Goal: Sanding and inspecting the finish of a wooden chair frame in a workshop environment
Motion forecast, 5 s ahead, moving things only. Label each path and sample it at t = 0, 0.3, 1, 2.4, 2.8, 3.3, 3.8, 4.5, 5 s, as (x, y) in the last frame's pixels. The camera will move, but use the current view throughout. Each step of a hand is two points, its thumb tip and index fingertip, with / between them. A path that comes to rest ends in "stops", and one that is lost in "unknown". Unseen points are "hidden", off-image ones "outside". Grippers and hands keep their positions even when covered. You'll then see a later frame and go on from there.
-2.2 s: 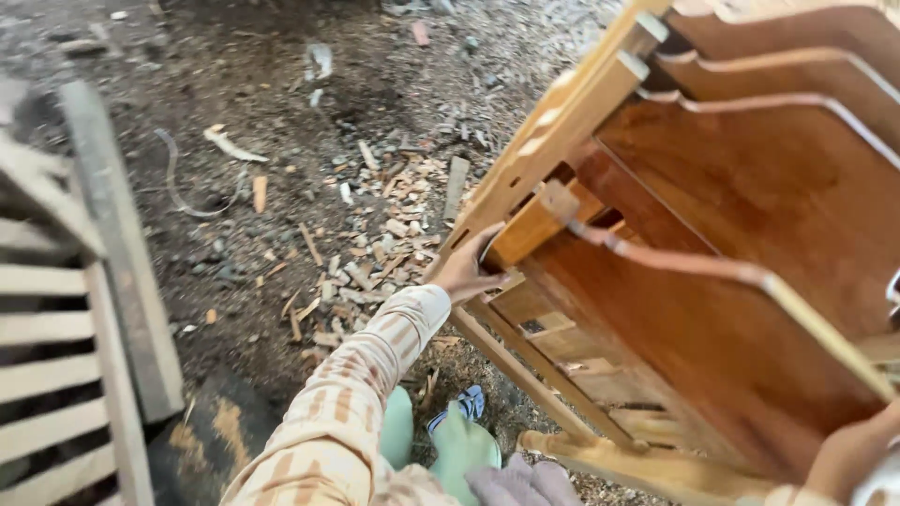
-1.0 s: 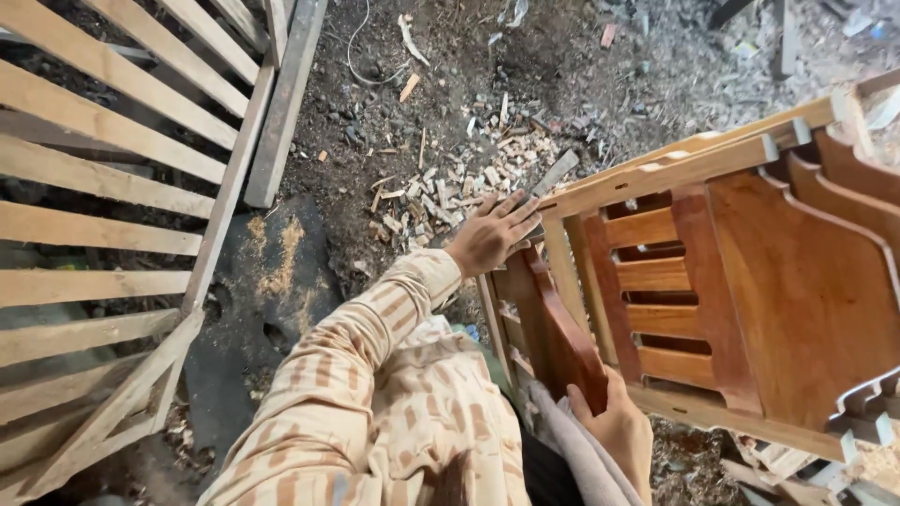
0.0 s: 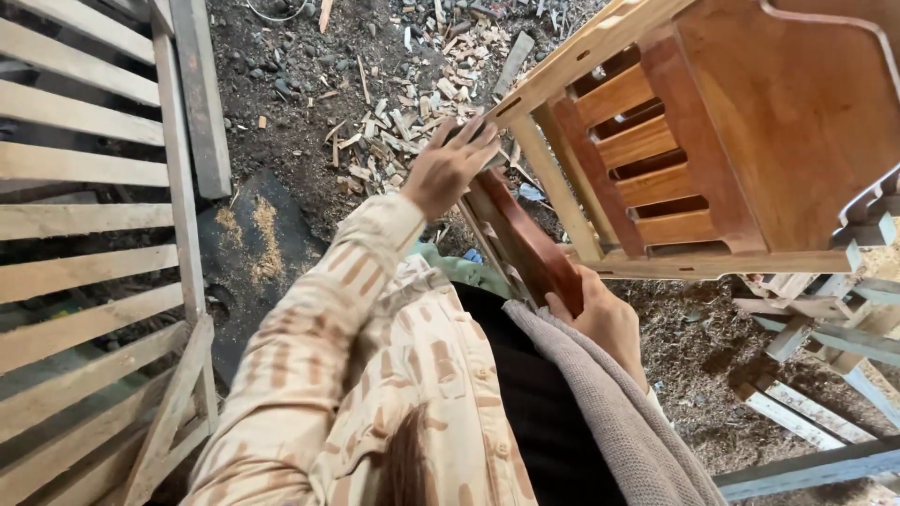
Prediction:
dark sandpaper piece: (461, 135) (450, 163) (446, 155) (467, 130) (450, 121) (452, 130) (445, 154) (467, 158) (456, 150)
left hand: (474, 176)/(495, 147) (465, 190)/(483, 174) (452, 177)/(475, 160) (475, 158)/(497, 136) (458, 145)/(478, 117) (463, 154)/(480, 131) (451, 167)/(469, 144) (476, 183)/(494, 168) (469, 173)/(488, 157)
right hand: (546, 300)/(575, 269) (541, 305)/(569, 275) (537, 307)/(557, 280) (551, 296)/(574, 269) (548, 300)/(572, 275) (550, 298)/(576, 271) stops

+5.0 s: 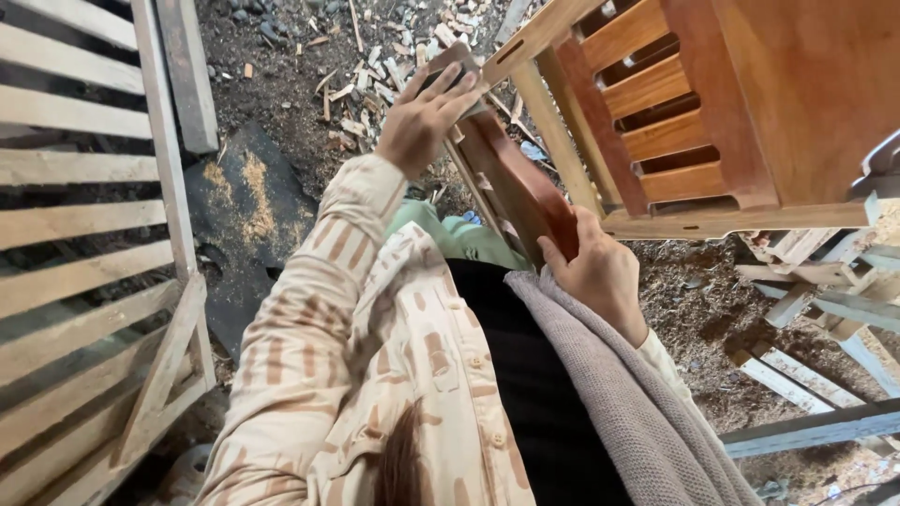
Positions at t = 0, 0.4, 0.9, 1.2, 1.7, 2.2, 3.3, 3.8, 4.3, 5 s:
wooden chair frame: (515, 186) (500, 159) (518, 178) (527, 177) (535, 182) (536, 188) hidden (529, 191) (507, 204) (493, 204)
dark sandpaper piece: (444, 82) (428, 19) (465, 11) (448, 20) (454, 35) (471, 16) (465, 32) (466, 28) (458, 29) (397, 10)
left hand: (459, 109)/(479, 89) (436, 32)/(443, 17) (463, 0)/(468, 18) outside (465, 43)/(468, 19) (455, 70)/(491, 44) (442, 69)/(478, 49) (435, 51)/(488, 48) (421, 43)/(480, 44) outside/(369, 19)
right hand: (543, 241)/(573, 210) (538, 228)/(566, 197) (539, 174)/(567, 192) (548, 174)/(584, 193) stops

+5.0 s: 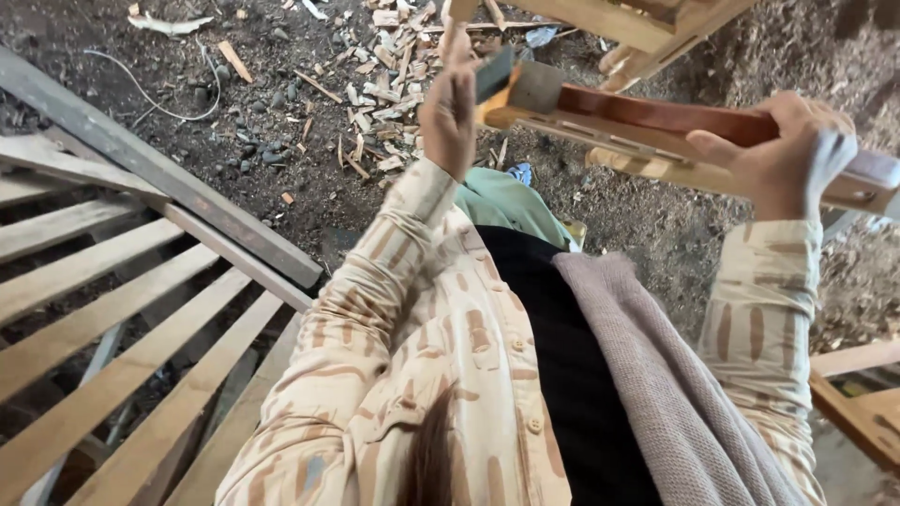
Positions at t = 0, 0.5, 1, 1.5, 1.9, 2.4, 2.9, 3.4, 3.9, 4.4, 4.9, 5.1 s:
wooden chair frame: (668, 143) (657, 134) (649, 126) (647, 130) (645, 127) (646, 132) (642, 129) (638, 139) stops
dark sandpaper piece: (492, 76) (523, 93) (511, 92) (497, 87) (506, 78) (521, 87) (504, 79) (510, 112) (495, 119) (481, 109) stops
left hand: (470, 79)/(473, 105) (527, 122)/(525, 77) (511, 101)/(520, 73) (503, 91)/(507, 64) (507, 89)/(513, 61) (519, 109)/(524, 69) (497, 81)/(506, 56) (529, 134)/(502, 90) (488, 141)/(491, 103) (470, 85)/(491, 81) (487, 82)/(513, 89) (481, 94)/(496, 77)
right hand: (694, 129)/(755, 123) (702, 131)/(759, 129) (710, 122)/(764, 117) (707, 126)/(760, 121) (707, 125)/(757, 122) (704, 128)/(757, 124) (703, 123)/(757, 121) (690, 146)/(744, 138) (693, 151)/(747, 141) (697, 139)/(751, 132) stops

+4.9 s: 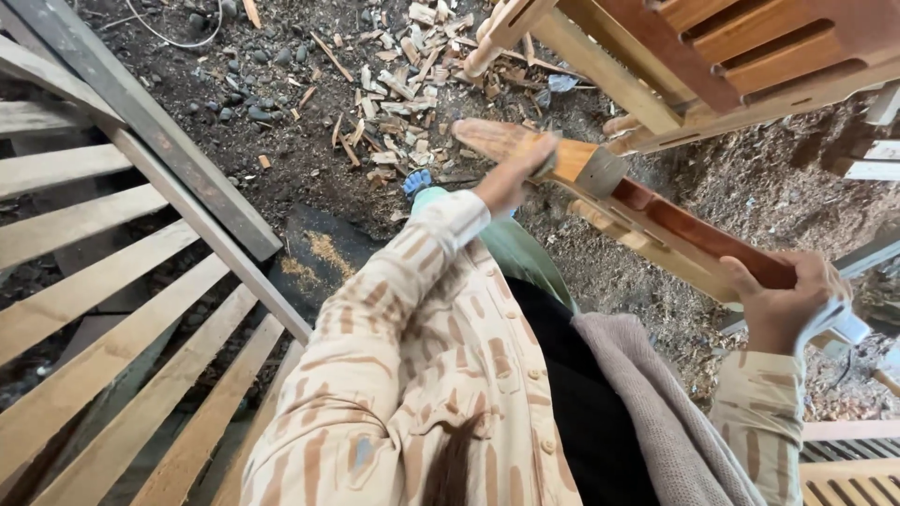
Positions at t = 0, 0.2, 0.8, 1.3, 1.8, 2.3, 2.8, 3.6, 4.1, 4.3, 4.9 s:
wooden chair frame: (675, 232) (671, 234) (674, 228) (671, 225) (674, 223) (674, 226) (658, 240) (652, 251) (653, 245) stops
dark sandpaper piece: (546, 159) (543, 157) (524, 147) (551, 160) (562, 163) (556, 162) (570, 175) (534, 183) (507, 164) (506, 170) (490, 163)
left hand: (557, 140)/(571, 150) (548, 150)/(560, 134) (490, 167)/(530, 128) (550, 138)/(566, 131) (558, 167)/(581, 136) (555, 182)/(575, 147) (550, 199)/(568, 160) (514, 206)/(532, 175) (505, 167)/(510, 152) (513, 174)/(505, 158) (485, 159)/(491, 152)
right hand: (729, 258)/(772, 261) (727, 257)/(768, 264) (728, 254)/(770, 258) (728, 249)/(769, 253) (734, 249)/(771, 254) (732, 248)/(771, 254) (716, 269)/(755, 275) (688, 305)/(726, 304) (702, 295)/(737, 295) stops

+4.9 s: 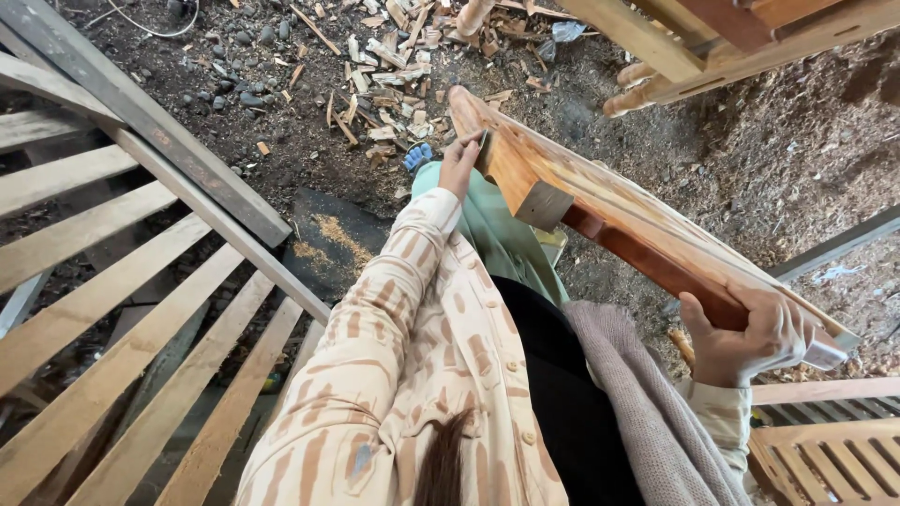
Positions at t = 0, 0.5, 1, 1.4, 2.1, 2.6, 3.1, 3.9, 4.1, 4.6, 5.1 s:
dark sandpaper piece: (480, 145) (463, 149) (485, 135) (479, 136) (476, 146) (467, 147) (475, 137) (485, 111) (478, 154) (488, 133) (488, 122)
left hand: (474, 141)/(481, 132) (479, 139)/(456, 133) (486, 105)/(457, 90) (462, 92)/(466, 120) (471, 137)/(459, 124) (480, 142)/(471, 137) (479, 130)/(463, 121) (483, 107)/(479, 107) (478, 149)/(476, 149) (489, 125)/(491, 137) (485, 113)/(469, 111)
right hand: (690, 300)/(734, 293) (698, 297)/(736, 297) (706, 295)/(738, 292) (700, 295)/(730, 294) (705, 300)/(735, 301) (713, 303)/(742, 301) (731, 298)/(746, 294) (739, 293)/(749, 292) (734, 294)/(747, 293) (743, 285)/(751, 290) (737, 290)/(746, 293)

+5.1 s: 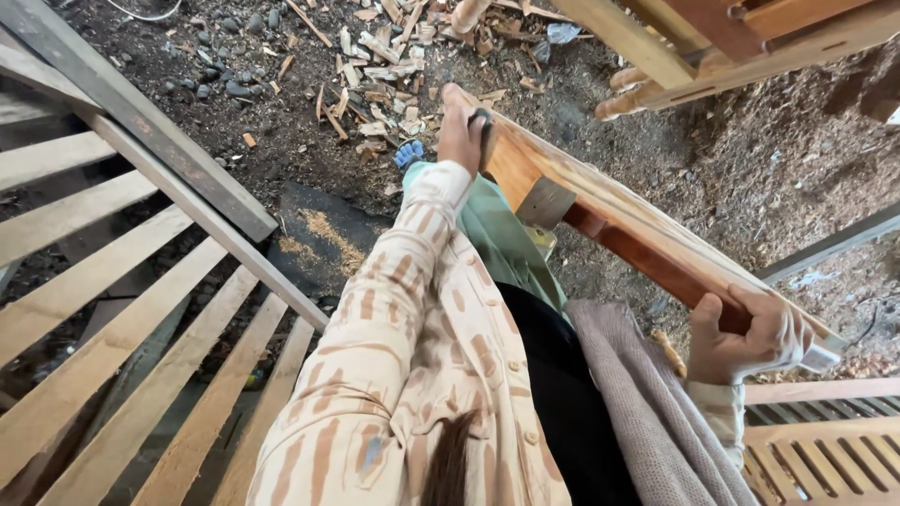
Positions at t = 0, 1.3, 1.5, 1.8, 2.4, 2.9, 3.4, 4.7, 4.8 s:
dark sandpaper piece: (481, 124) (480, 146) (481, 101) (492, 103) (474, 124) (469, 127) (481, 111) (497, 137) (513, 160)
left hand: (478, 114)/(463, 112) (484, 143)/(483, 145) (473, 97)/(464, 99) (496, 107)/(492, 103) (483, 125)/(478, 118) (475, 127)/(470, 125) (482, 112)/(476, 117) (499, 139)/(508, 120) (512, 158)/(539, 152)
right hand: (726, 299)/(734, 301) (736, 289)/(742, 294) (737, 288)/(740, 297) (720, 296)/(729, 297) (696, 312)/(708, 314) (704, 315)/(718, 314) (699, 315)/(711, 314) (733, 301)/(727, 299) (731, 304)/(727, 299)

